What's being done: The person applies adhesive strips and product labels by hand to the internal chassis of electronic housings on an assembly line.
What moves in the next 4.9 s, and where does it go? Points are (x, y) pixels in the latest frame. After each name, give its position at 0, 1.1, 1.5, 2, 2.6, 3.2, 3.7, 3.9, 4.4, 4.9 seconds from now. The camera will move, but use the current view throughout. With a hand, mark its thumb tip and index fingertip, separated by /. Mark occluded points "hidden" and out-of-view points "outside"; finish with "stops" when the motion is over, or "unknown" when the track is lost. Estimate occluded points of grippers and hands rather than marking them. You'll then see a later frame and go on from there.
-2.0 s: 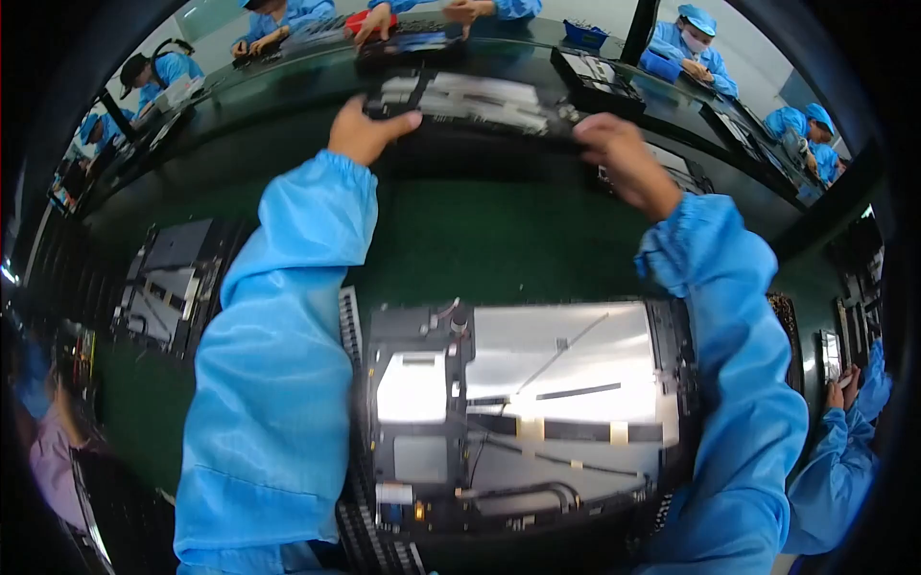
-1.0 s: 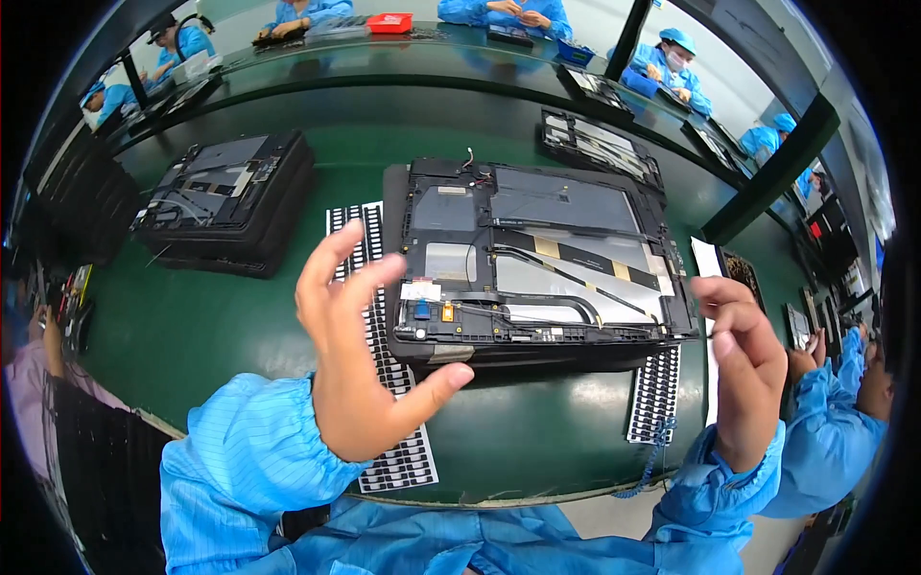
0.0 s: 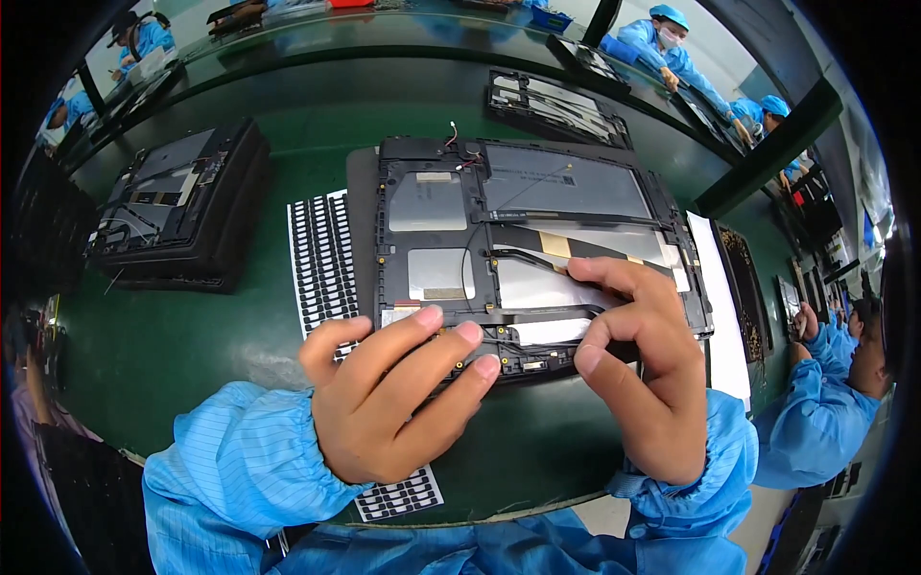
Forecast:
black tablet housing on foam pad: (532, 252) (536, 246) (541, 256) (544, 253) (544, 253) (572, 251) (584, 248) (580, 251) (568, 254) (571, 257)
long white sheet of black stickers: (338, 323) (338, 323) (338, 323) (360, 365) (351, 371) stops
small black adhesive strip: hidden hidden hidden (433, 441) (519, 472) (719, 322) (677, 337) (669, 340) (659, 338) (656, 347)
left hand: (451, 395)/(482, 371) (484, 400)/(530, 377) (501, 400)/(546, 377) (388, 465)/(403, 428) (384, 469)/(395, 428) (487, 403)/(537, 356) (521, 397)/(565, 360) (538, 408)/(606, 391) (610, 384)/(643, 351) (612, 383)/(643, 351)
right hand: (583, 361)/(589, 352) (584, 377)/(593, 357) (594, 383)/(595, 371) (452, 464)/(453, 452) (525, 482)/(534, 475) (730, 328)/(730, 320) (684, 347)/(682, 341) (675, 349)/(676, 345) (669, 347)/(673, 345) (666, 371)/(683, 349)

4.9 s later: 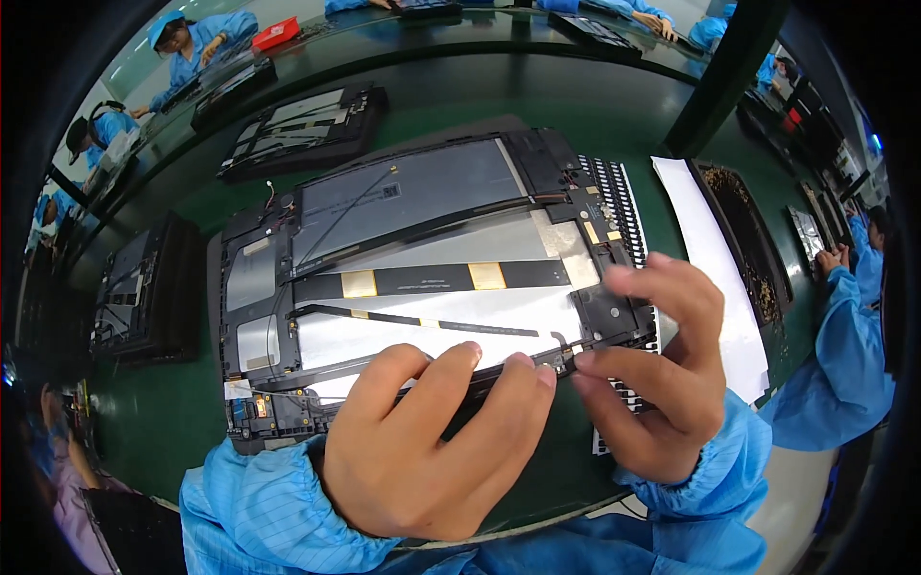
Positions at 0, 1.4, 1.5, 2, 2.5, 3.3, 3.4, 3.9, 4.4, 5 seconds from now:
black tablet housing on foam pad: (417, 280) (163, 167) (60, 206) (142, 295) (133, 295) (110, 298) (108, 300) (109, 296) (106, 300) (112, 292)

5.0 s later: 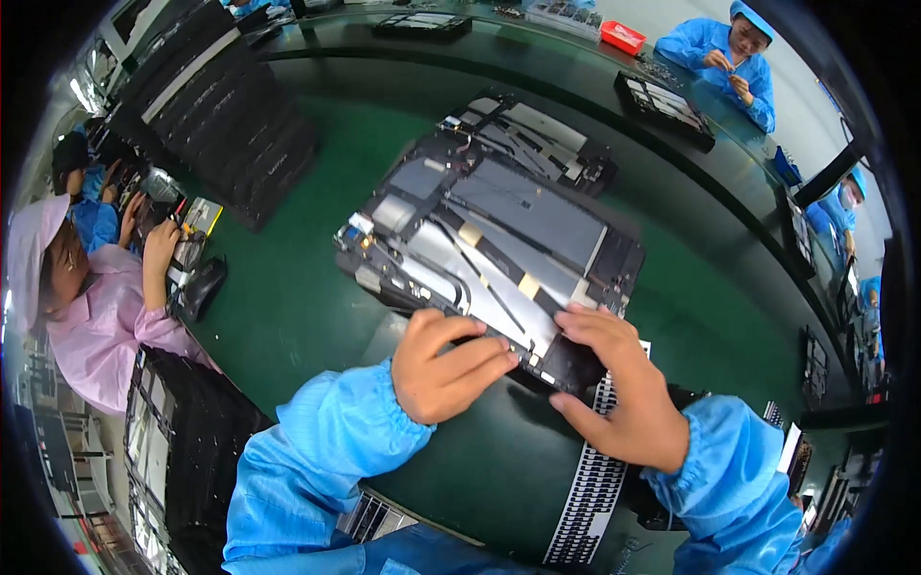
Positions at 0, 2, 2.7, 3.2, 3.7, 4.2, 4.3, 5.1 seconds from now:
black tablet housing on foam pad: (492, 259) (508, 282) (522, 285) stops
black tablet housing on foam pad: (535, 141) hidden (751, 444) (725, 463) (725, 471) (725, 471) (725, 471) (723, 457)
long white sheet of black stickers: (597, 467) (597, 467) (597, 467) (597, 467) (577, 450) (581, 457) (611, 458) (611, 458)
small black adhesive strip: hidden hidden hidden hidden (590, 524) (648, 563) (713, 560) (713, 519)
left hand: (486, 370)/(509, 355) (504, 339)/(528, 342) (621, 481)/(645, 419) (679, 503)/(692, 422) (555, 539)/(588, 499) (554, 539)/(588, 502) (580, 542)/(615, 519) (634, 522)/(656, 518)

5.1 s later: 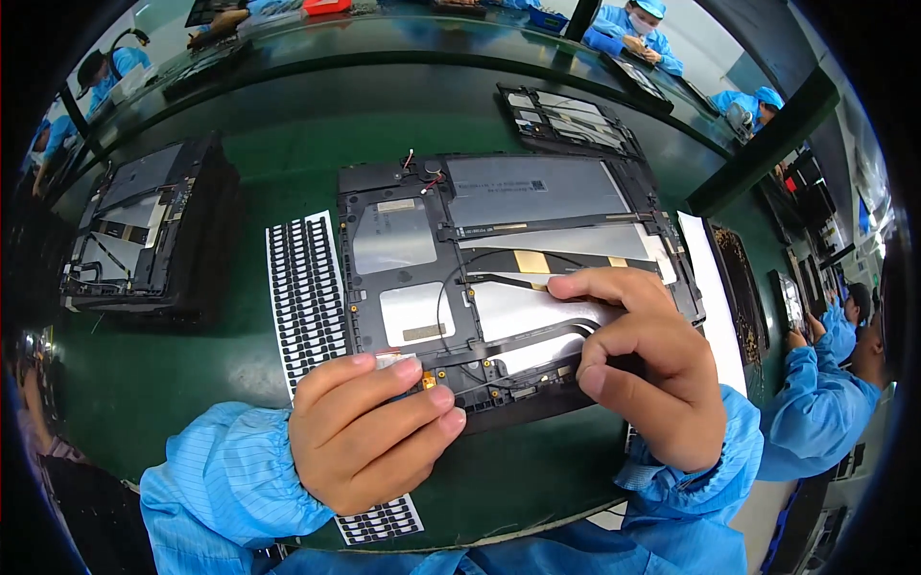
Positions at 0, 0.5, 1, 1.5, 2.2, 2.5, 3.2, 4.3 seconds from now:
black tablet housing on foam pad: (511, 266) (518, 268) (510, 270) (512, 277) (531, 257) (531, 257) (531, 257) (520, 265)
long white sheet of black stickers: (319, 352) (319, 352) (319, 352) (319, 352) (324, 378) (320, 392) (328, 387) (376, 469)
left hand: (432, 443)/(444, 422) (443, 453)/(458, 427) (487, 439)/(515, 410) (488, 445)/(535, 407) (366, 509)/(364, 455) (365, 515)/(364, 461) (381, 511)/(379, 460) (533, 441)/(579, 409)
right hand: (592, 382)/(592, 375) (589, 385)/(587, 374) (593, 391)/(593, 369) (590, 385)/(591, 373) (397, 492)/(405, 491) (471, 498)/(478, 494) (425, 518)/(427, 513) (674, 341)/(671, 334)

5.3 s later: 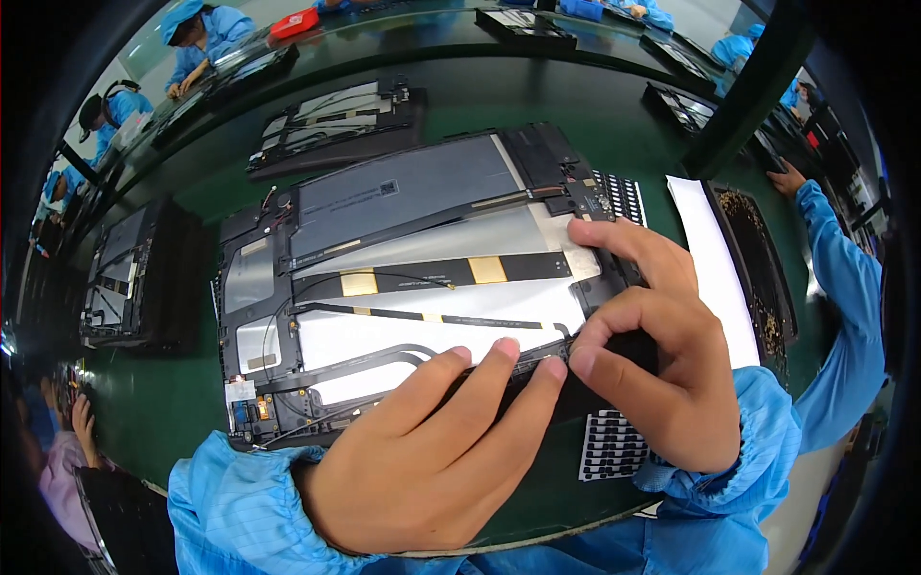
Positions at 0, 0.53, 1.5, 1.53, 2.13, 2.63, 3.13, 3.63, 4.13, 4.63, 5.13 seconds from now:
black tablet housing on foam pad: (414, 276) (387, 285) (377, 292) (379, 289) (347, 310) (100, 297) (99, 295) (108, 281) stops
black tablet housing on foam pad: (334, 122) (334, 122) (334, 122) (334, 122) (334, 122) (334, 122) (334, 122) (334, 122) (334, 122) (148, 99) (345, 120)
left hand: (491, 443)/(523, 408) (468, 440)/(492, 413) (249, 377)/(213, 291) (253, 371)/(218, 285) (249, 388)/(218, 293) (75, 412)/(65, 273) (85, 316)/(88, 279) (103, 309)/(108, 268) (161, 208)/(171, 220) (116, 144)/(128, 140) (94, 299)/(130, 171)
right hand: (588, 366)/(592, 356) (556, 392)/(563, 369) (610, 271)/(599, 222) (611, 271)/(599, 223) (548, 353)/(601, 236) (864, 422)/(704, 42) (139, 266)/(178, 201) (160, 260)/(216, 209) (303, 155)/(333, 165) (199, 60)/(215, 62) unknown

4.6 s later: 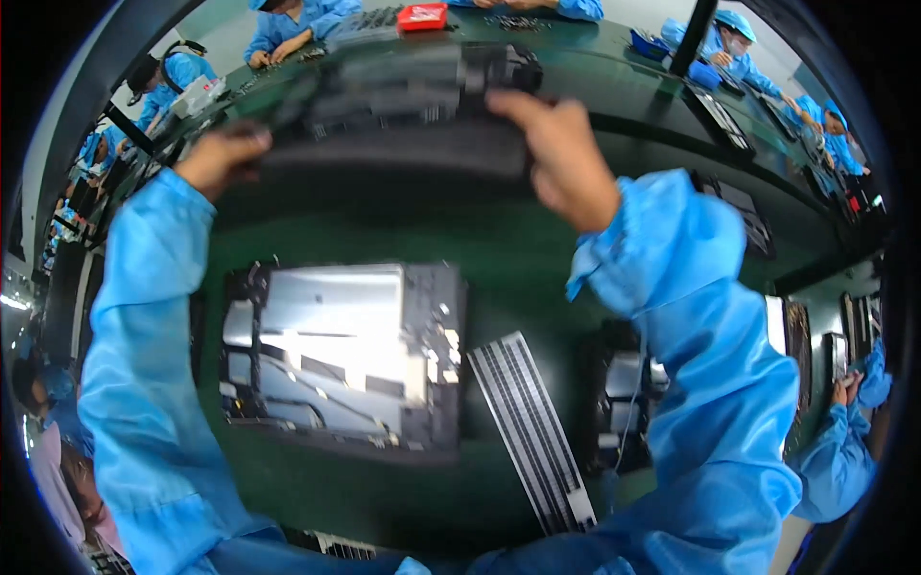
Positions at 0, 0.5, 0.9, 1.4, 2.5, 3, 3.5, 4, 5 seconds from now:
black tablet housing on foam pad: (391, 108) (712, 297) (660, 342) (669, 394) (666, 393) (663, 393) (664, 392) (664, 394) (669, 401)
long white sheet of black stickers: (530, 431) (530, 431) (530, 431) (525, 434) (547, 453) (547, 453) (547, 453) (547, 453) (526, 457)
left hand: (262, 136)/(266, 130) (643, 468)/(639, 350) (619, 444)/(599, 388) (559, 522)/(563, 488) (614, 480)/(636, 469) (614, 480)/(634, 473) (633, 485)/(650, 471) (629, 487)/(646, 473) (543, 529)/(557, 496)
right hand: (489, 94)/(488, 95) (802, 460)/(842, 414) (746, 377)/(746, 345) (598, 512)/(603, 511) (682, 459)/(688, 456) (681, 463)/(685, 460) (688, 460)/(691, 456) (678, 461)/(684, 460) (616, 512)/(623, 509)

